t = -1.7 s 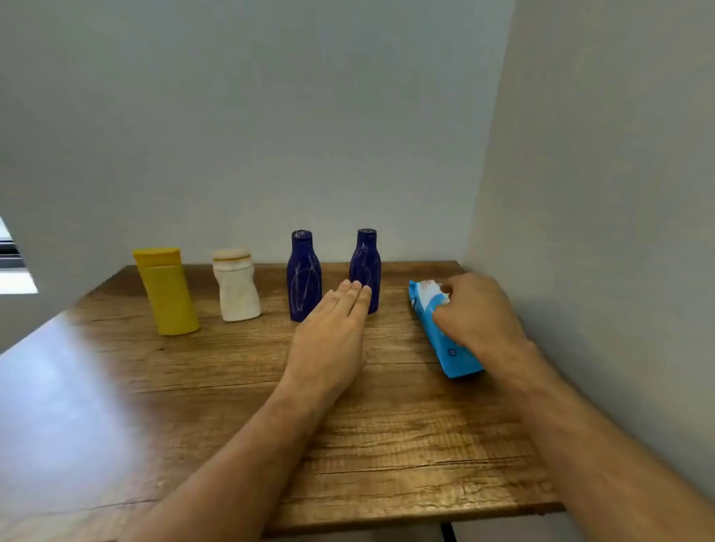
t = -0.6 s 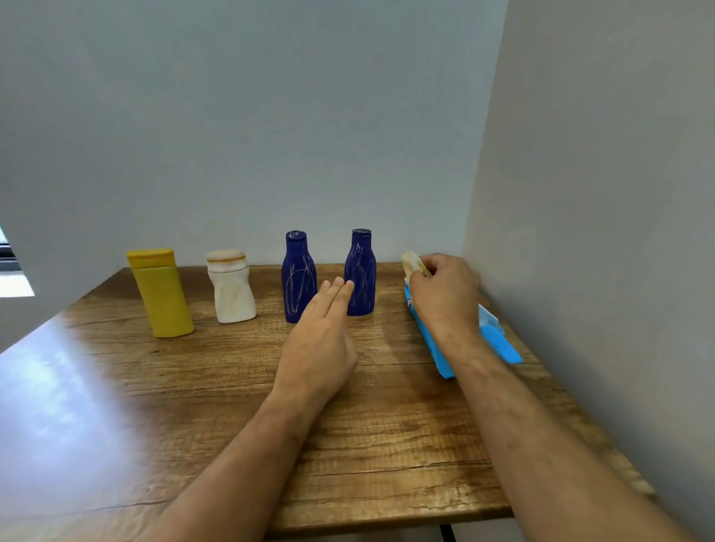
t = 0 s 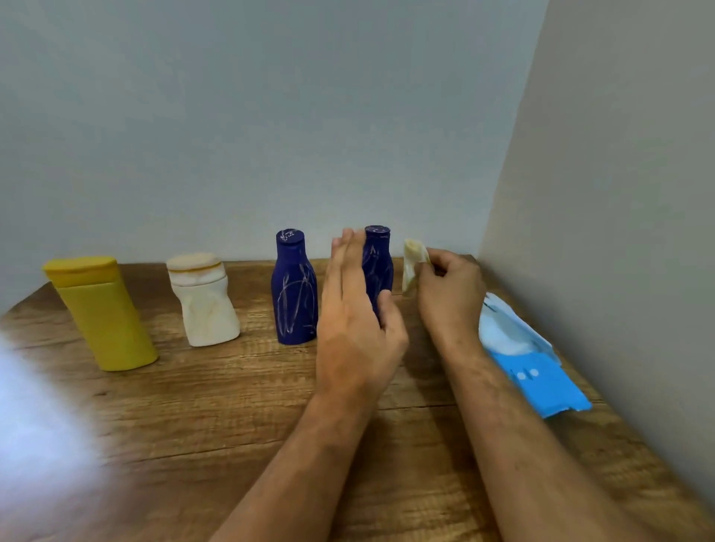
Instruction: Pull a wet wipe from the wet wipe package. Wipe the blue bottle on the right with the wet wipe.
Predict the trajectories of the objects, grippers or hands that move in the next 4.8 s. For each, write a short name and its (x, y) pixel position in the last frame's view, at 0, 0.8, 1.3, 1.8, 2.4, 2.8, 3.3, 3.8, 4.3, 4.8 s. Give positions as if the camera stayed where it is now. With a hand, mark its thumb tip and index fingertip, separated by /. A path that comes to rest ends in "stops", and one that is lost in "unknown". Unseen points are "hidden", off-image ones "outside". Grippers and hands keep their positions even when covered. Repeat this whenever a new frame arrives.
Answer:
dark blue bottle: (378, 275) (378, 275) (378, 280) (360, 316) (287, 386) (293, 393) (277, 376) (278, 370) (258, 337) (247, 330)
white wet wipe: (412, 264) (407, 276) (397, 284) (387, 311) (342, 367) (324, 350) (292, 397) (288, 378) (274, 365) (258, 344)
left hand: (381, 289)/(349, 228) (388, 304)/(346, 248) (386, 302)/(378, 271) (346, 294)/(369, 302) (244, 339)/(315, 345) (262, 341)/(316, 351) (244, 333)/(300, 335) (244, 332)/(297, 329) (215, 307)/(273, 295) (200, 303)/(260, 284)
right hand: (424, 253)/(415, 247) (419, 270)/(410, 259) (406, 273)/(398, 266) (389, 294)/(380, 287) (346, 341)/(340, 332) (332, 352)/(328, 342) (305, 397)/(284, 385) (301, 382)/(284, 366) (290, 373)/(275, 365) (270, 350)/(252, 332)

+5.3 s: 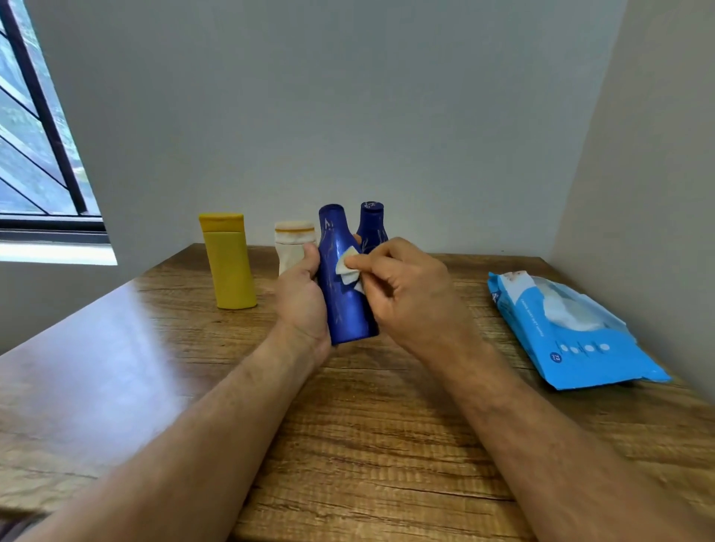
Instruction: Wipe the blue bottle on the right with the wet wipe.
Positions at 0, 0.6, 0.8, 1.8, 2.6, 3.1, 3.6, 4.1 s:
dark blue bottle: (342, 276) (352, 284) (352, 287) (347, 282) (338, 280) (342, 280) (349, 288) (345, 283)
white wet wipe: (349, 268) (355, 253) (357, 255) (348, 293) (349, 277) (347, 283) (349, 277) (339, 294)
left hand: (312, 245)/(358, 244) (327, 243)/(365, 252) (330, 248)/(369, 255) (324, 245)/(357, 249) (320, 245)/(360, 243) (318, 244)/(361, 246) (333, 246)/(368, 253) (332, 241)/(364, 251)
right hand: (360, 269)/(348, 250) (370, 256)/(360, 231) (371, 259)/(361, 238) (354, 292)/(349, 279) (358, 280)/(348, 261) (359, 278)/(343, 262) (360, 274)/(347, 256) (345, 293)/(333, 276)

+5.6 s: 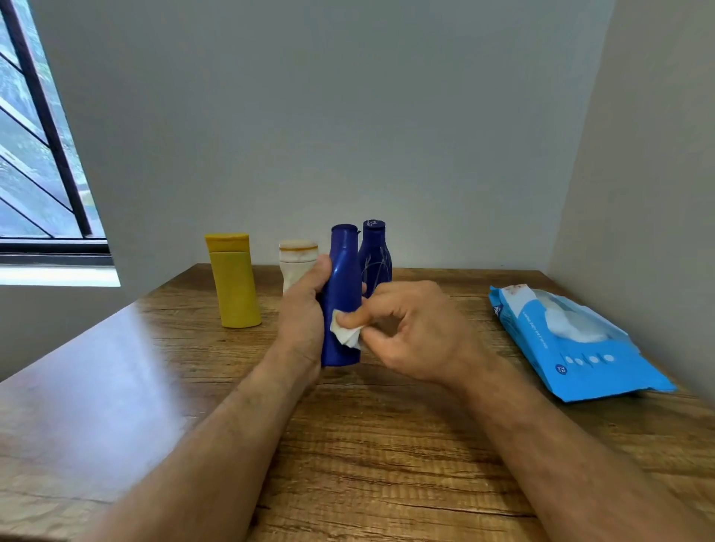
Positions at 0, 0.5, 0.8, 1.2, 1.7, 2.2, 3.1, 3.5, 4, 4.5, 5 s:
dark blue bottle: (342, 296) (331, 290) (348, 299) (337, 290) (339, 290) (357, 292) (375, 305) (368, 299) (366, 288) (382, 301) (390, 308)
white wet wipe: (345, 330) (342, 336) (354, 302) (344, 348) (345, 344) (356, 309) (387, 278) (381, 304) (378, 290) (401, 265) (417, 255)
left hand: (330, 255)/(363, 271) (307, 252)/(349, 265) (334, 256)/(369, 271) (314, 252)/(355, 263) (323, 253)/(351, 268) (349, 257)/(374, 265) (397, 329)/(389, 264) (392, 320)/(371, 250) (389, 303)/(359, 253) (410, 324)/(385, 250) (406, 330)/(400, 270)
right hand: (348, 326)/(337, 313) (343, 334)/(332, 321) (353, 303)/(347, 285) (344, 345)/(334, 331) (350, 337)/(336, 324) (367, 305)/(355, 289) (397, 278)/(390, 262) (389, 299)/(374, 284) (391, 286)/(370, 270) (410, 259)/(402, 241) (426, 252)/(419, 234)

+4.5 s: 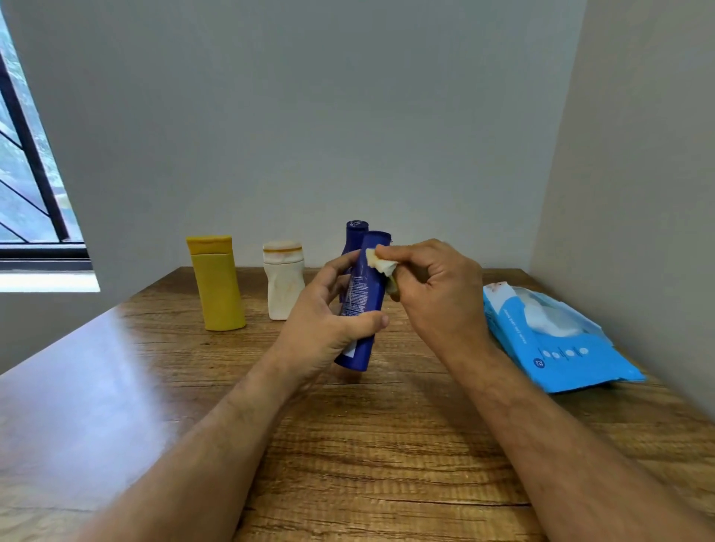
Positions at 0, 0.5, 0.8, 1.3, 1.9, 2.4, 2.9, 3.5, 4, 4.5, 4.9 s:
dark blue bottle: (364, 301) (372, 307) (335, 278) (336, 278) (334, 292) (343, 295) (342, 303) (339, 301) (348, 304) (334, 292) (325, 284)
white wet wipe: (382, 265) (398, 255) (360, 301) (354, 307) (347, 306) (366, 275) (347, 280) (337, 289) (356, 263) (331, 296) (334, 339)
left hand: (391, 322)/(367, 251) (388, 329)/(382, 270) (349, 283)/(348, 247) (332, 285)/(340, 256) (322, 285)/(332, 249) (354, 302)/(353, 253) (328, 297)/(358, 269) (323, 295)/(348, 266) (328, 298)/(357, 275) (328, 285)/(342, 256) (313, 280)/(333, 257)
right hand: (391, 259)/(383, 241) (407, 252)/(399, 234) (360, 298)/(350, 288) (364, 300)/(349, 295) (352, 301)/(340, 292) (374, 273)/(360, 259) (362, 284)/(344, 268) (349, 297)/(334, 277) (365, 275)/(357, 251) (344, 303)/(328, 284) (346, 324)/(323, 324)

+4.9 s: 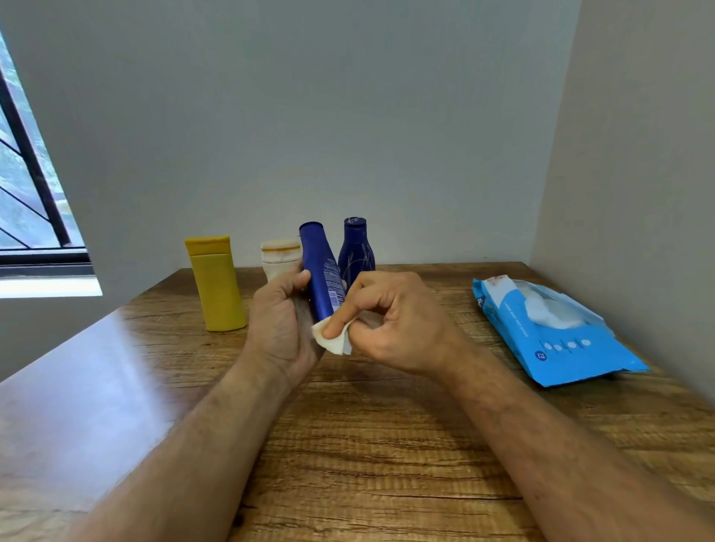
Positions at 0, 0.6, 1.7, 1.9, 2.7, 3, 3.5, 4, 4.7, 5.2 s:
dark blue bottle: (324, 282) (339, 301) (308, 286) (319, 289) (337, 298) (336, 306) (340, 290) (347, 295) (337, 292) (344, 303)
white wet wipe: (333, 336) (336, 309) (333, 330) (334, 308) (359, 271) (346, 292) (352, 268) (373, 267) (379, 265) (363, 269)
left hand: (311, 278)/(331, 255) (328, 277)/(356, 274) (280, 255)/(308, 261) (293, 249)/(332, 262) (349, 253)/(372, 270) (352, 303)/(363, 279) (359, 309)/(338, 251) (369, 312)/(350, 257) (373, 300)/(351, 274) (366, 319)/(357, 286)
right hand: (345, 321)/(322, 321) (354, 305)/(331, 295) (341, 325)/(320, 317) (347, 306)/(326, 295) (362, 268)/(350, 250) (349, 291)/(340, 280) (361, 270)/(348, 251) (378, 254)/(368, 239) (381, 253)/(375, 246) (376, 270)/(356, 257)

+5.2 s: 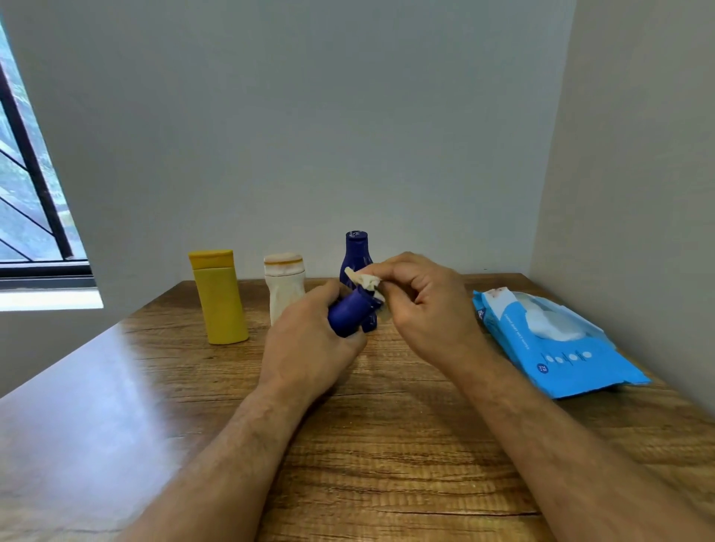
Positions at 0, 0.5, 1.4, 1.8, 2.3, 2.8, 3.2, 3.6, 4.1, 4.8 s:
dark blue bottle: (346, 316) (346, 311) (337, 300) (336, 302) (340, 299) (336, 329) (333, 344) (353, 333) (342, 323) (336, 329)
white wet wipe: (365, 283) (369, 276) (388, 273) (383, 279) (382, 271) (365, 286) (362, 288) (368, 282) (363, 288) (367, 301)
left hand: (368, 332)/(359, 299) (369, 329)/(356, 299) (368, 302)/(343, 285) (363, 309)/(339, 284) (375, 309)/(330, 275) (362, 291)/(332, 279) (348, 290)/(362, 307) (349, 282)/(367, 288) (325, 275)/(338, 267) (337, 288)/(349, 282)
right hand: (377, 284)/(358, 271) (377, 277)/(362, 264) (397, 262)/(383, 249) (392, 274)/(377, 262) (395, 260)/(381, 236) (365, 279)/(357, 262) (363, 284)/(353, 269) (371, 280)/(360, 263) (364, 288)/(353, 272) (368, 310)/(341, 277)

